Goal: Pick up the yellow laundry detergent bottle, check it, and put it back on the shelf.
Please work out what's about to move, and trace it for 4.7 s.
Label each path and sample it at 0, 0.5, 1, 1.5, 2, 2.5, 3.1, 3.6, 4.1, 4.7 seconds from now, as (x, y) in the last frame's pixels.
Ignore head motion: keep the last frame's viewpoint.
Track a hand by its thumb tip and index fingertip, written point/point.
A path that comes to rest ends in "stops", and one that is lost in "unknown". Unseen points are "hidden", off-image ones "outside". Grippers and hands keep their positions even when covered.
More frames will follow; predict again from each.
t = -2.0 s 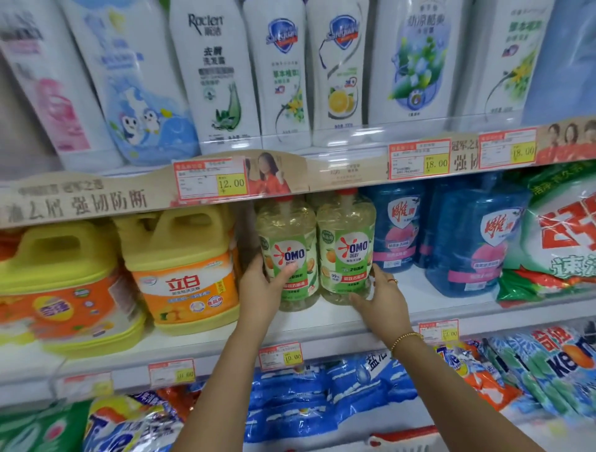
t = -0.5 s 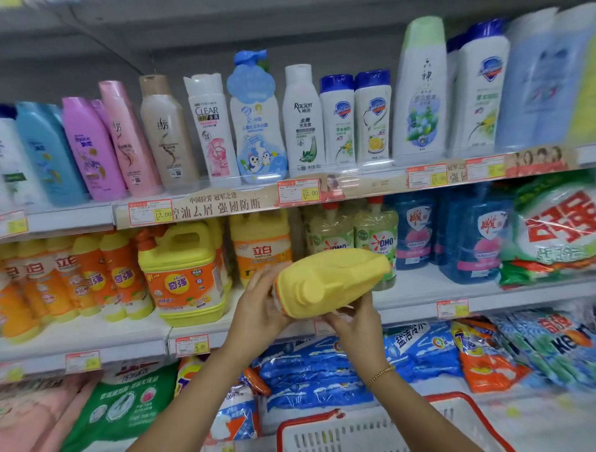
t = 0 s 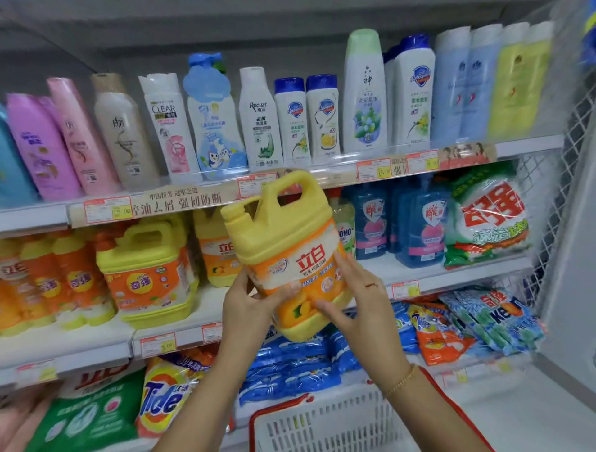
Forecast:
yellow Liby detergent jug with yellow pump: (291, 258) (259, 249) (259, 262) (255, 254) (262, 238) (295, 307) (418, 306) (553, 360) (524, 437) (533, 450)
left hand: (299, 288)/(276, 262) (240, 273)/(246, 251) (222, 283)/(235, 259) (247, 277)/(250, 251) (205, 247)/(253, 222) (244, 272)/(259, 256) (358, 243)/(363, 251) (557, 327)/(552, 322) (511, 414)/(517, 402) (488, 361)/(474, 379)
right hand: (313, 304)/(335, 249) (290, 299)/(297, 275) (260, 336)/(299, 288) (271, 303)/(323, 243) (275, 349)/(313, 264) (352, 339)/(325, 321) (483, 313)/(431, 328) (595, 339)/outside (543, 428)/(552, 426) (552, 418)/(552, 412)

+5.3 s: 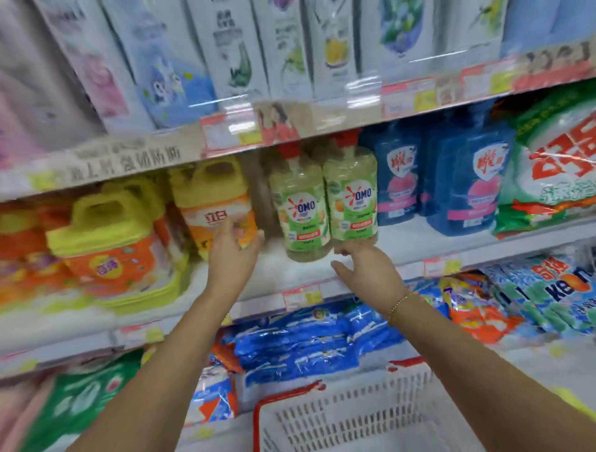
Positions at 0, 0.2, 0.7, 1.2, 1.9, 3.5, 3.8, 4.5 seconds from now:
yellow Liby detergent jug with yellow pump: (216, 205) (216, 209) (226, 213) (234, 230) (208, 209) hidden (15, 328) (227, 396)
left hand: (260, 232)/(247, 218) (226, 235)/(207, 223) (231, 234)/(203, 223) (232, 270)/(203, 244) (227, 287)/(182, 225) unknown
right hand: (334, 261)/(336, 249) (301, 260)/(312, 272) (298, 261)/(307, 270) (295, 278)/(302, 255) (261, 333)/(278, 259) unknown

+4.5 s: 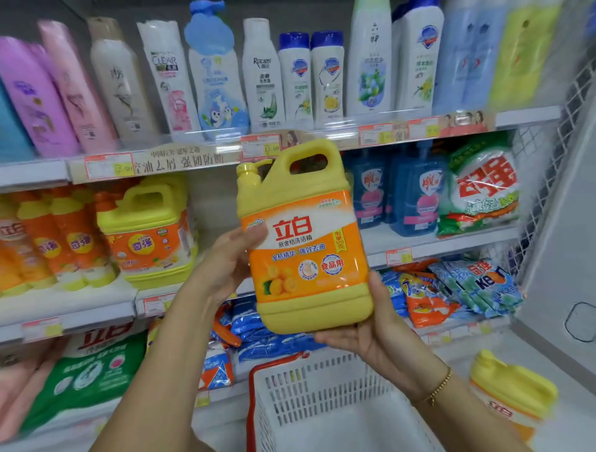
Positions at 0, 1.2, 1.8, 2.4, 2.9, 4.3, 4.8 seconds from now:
yellow Liby detergent jug with yellow pump: (303, 242) outside (567, 376) (516, 434) (522, 406) hidden hidden
yellow Keon detergent jug with orange pump: (149, 238) (149, 238) (149, 238) (149, 238) (149, 238) (199, 245) (229, 221)
left hand: (269, 235)/(283, 226) (527, 311)/(516, 282) (512, 381)/(509, 349) (491, 399)/(478, 401) (366, 276)/(351, 286) (177, 269)/(157, 230) (204, 224)/(198, 210)
right hand: (366, 267)/(324, 277) outside (547, 373)/(579, 374) (513, 434)/(511, 420) (395, 283)/(411, 291) (210, 264)/(215, 241) (261, 281)/(233, 249)

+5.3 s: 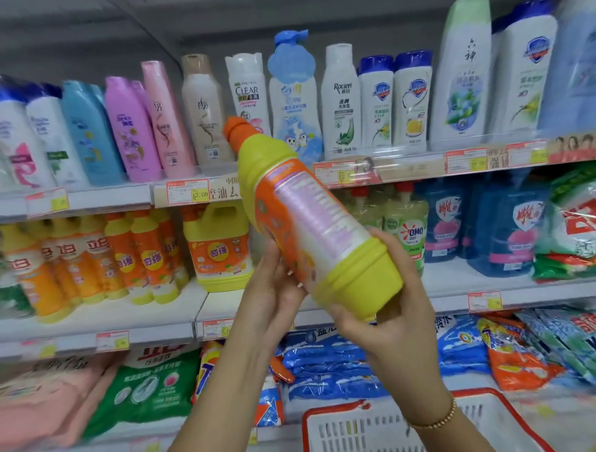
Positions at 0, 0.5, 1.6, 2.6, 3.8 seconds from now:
yellow Keon detergent jug with orange pump: (312, 224) (307, 232) (288, 295) outside outside
left hand: (284, 234)/(300, 222) (312, 256)/(293, 229) (238, 255)/(255, 255) outside (193, 280)/(186, 275)
right hand: (324, 309)/(361, 232) (316, 318)/(341, 237) (342, 289)/(314, 297) (200, 450)/(197, 429) (261, 283)/(265, 287)

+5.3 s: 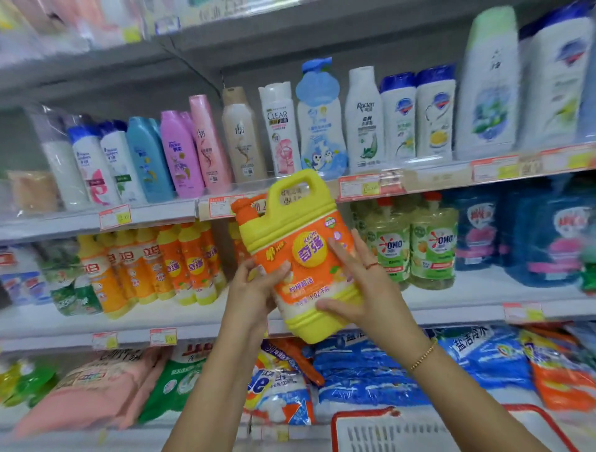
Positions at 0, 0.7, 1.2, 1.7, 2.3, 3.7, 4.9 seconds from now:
yellow Keon detergent jug with orange pump: (303, 256) (312, 246) (301, 259) (274, 244) (275, 215) outside hidden
left hand: (289, 265)/(272, 254) (278, 274)/(279, 236) (299, 293)/(290, 257) (229, 273)/(268, 233) (232, 184)/(253, 188) outside (228, 297)/(220, 289)
right hand: (316, 305)/(330, 235) (320, 331)/(349, 265) (371, 279)/(351, 255) (295, 340)/(344, 241) (371, 248)/(302, 274) outside (290, 295)/(297, 301)

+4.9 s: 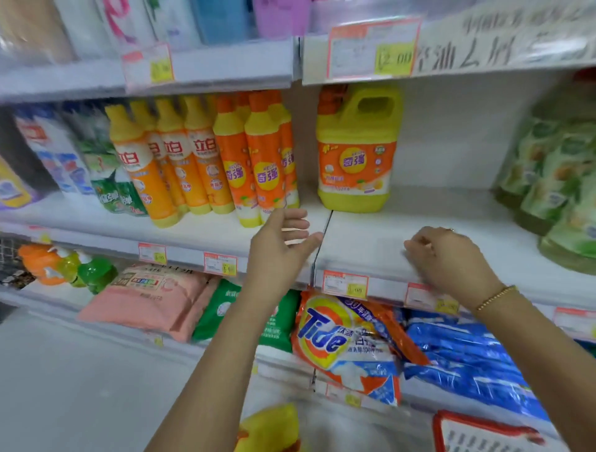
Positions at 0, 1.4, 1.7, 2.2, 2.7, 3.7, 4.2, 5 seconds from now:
yellow Keon detergent jug with orange pump: (357, 151) (533, 254) outside hidden hidden hidden hidden outside
left hand: (320, 234)/(309, 218) (435, 283)/(443, 216) outside/(486, 176) unknown
right hand: (408, 244)/(416, 253) (482, 278)/(508, 252) outside outside unknown

